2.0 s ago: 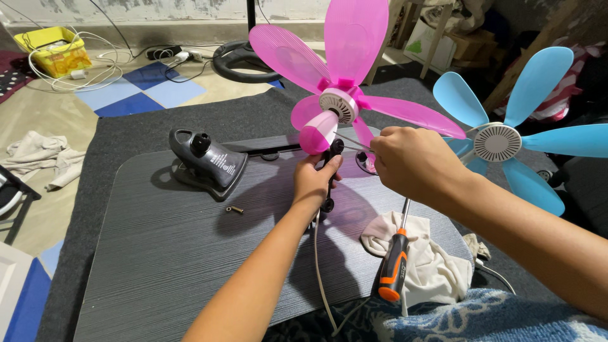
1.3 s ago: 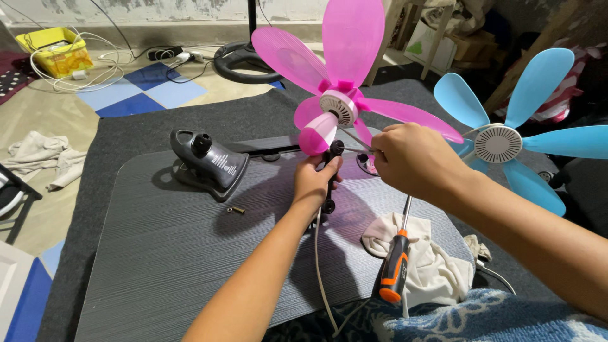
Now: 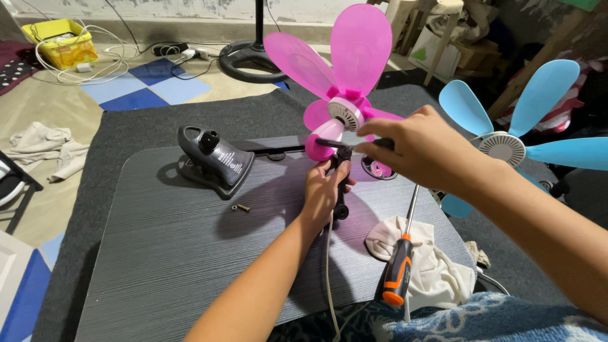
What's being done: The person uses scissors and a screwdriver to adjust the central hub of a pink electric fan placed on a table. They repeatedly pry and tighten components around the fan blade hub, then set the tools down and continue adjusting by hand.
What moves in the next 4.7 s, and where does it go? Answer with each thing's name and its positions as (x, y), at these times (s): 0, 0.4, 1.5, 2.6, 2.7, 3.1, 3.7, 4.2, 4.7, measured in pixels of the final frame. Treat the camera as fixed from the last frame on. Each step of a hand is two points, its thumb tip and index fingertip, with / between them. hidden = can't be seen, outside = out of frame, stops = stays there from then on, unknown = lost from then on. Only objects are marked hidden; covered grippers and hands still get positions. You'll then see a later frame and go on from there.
pink electric fan: (344, 114) (341, 114) (347, 113) (345, 113) (346, 114) (345, 113) (347, 108) (354, 105) (396, 105)
black-handled scissors: (359, 147) (368, 144) (372, 148) (361, 165) (359, 168) (347, 190) (338, 192) (403, 152) (421, 105)
left hand: (349, 162)/(351, 162) (346, 160)/(348, 163) (350, 163)/(352, 164) (335, 161)/(346, 165) (335, 161)/(345, 165) (331, 166)/(337, 167) (337, 161)/(342, 169) (338, 150)/(345, 151) (357, 144)/(362, 129)
right hand: (357, 152)/(359, 139) (372, 149)/(367, 152) (363, 150)/(367, 134) (353, 175)/(350, 152) (352, 178)/(346, 154) (375, 189)/(342, 185) (341, 207)/(348, 181) (392, 152)/(393, 140) (402, 118)/(413, 90)

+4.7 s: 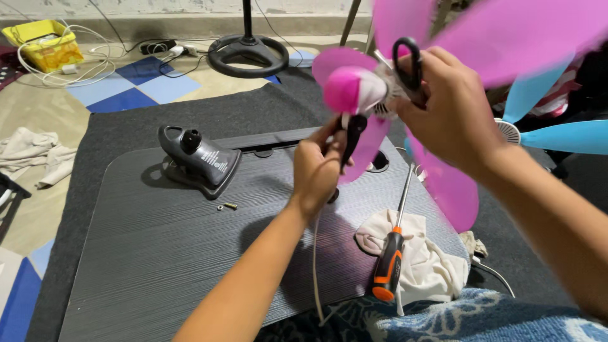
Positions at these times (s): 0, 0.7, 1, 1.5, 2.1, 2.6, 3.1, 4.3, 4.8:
pink electric fan: (385, 91) (365, 174) (355, 172) (351, 163) (338, 149) (337, 151) (342, 150) stops
black-handled scissors: (410, 90) (408, 141) (388, 155) (389, 146) (351, 167) (367, 147) (356, 143) (362, 169) (354, 149)
left hand: (345, 134)/(351, 118) (354, 172)/(351, 144) (336, 175)/(336, 156) (333, 160)/(332, 141) (321, 144)/(308, 129) (318, 150)/(311, 133) (324, 148)/(318, 136) (333, 150)/(324, 130) (331, 151)/(324, 132)
right hand: (391, 105)/(402, 75) (373, 159)/(378, 131) (358, 163)/(357, 131) (359, 150)/(357, 131) (360, 155)/(348, 156) (368, 158)/(364, 158) (367, 155)/(371, 160) (360, 156)/(353, 161) (369, 165)/(368, 165)

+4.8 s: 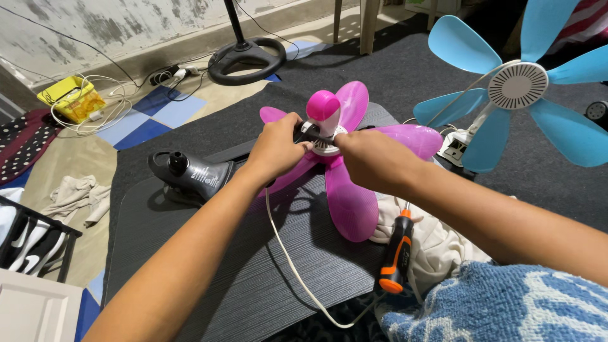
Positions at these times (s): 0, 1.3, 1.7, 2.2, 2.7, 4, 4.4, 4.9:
black-handled scissors: (331, 140) (336, 145) (324, 146) (324, 144) (327, 155) (326, 144) (365, 142) (356, 151)
left hand: (311, 145)/(301, 127) (308, 148)/(305, 131) (304, 147)/(306, 132) (303, 147)/(308, 131) (320, 161)/(309, 142) (310, 138)/(301, 135) stops
right hand: (350, 153)/(349, 153) (338, 157)/(337, 164) (346, 154)/(347, 154) (336, 151)/(338, 151) (350, 156)/(342, 152) (353, 150)/(351, 149) (379, 108)/(387, 145) (347, 144)/(351, 154)

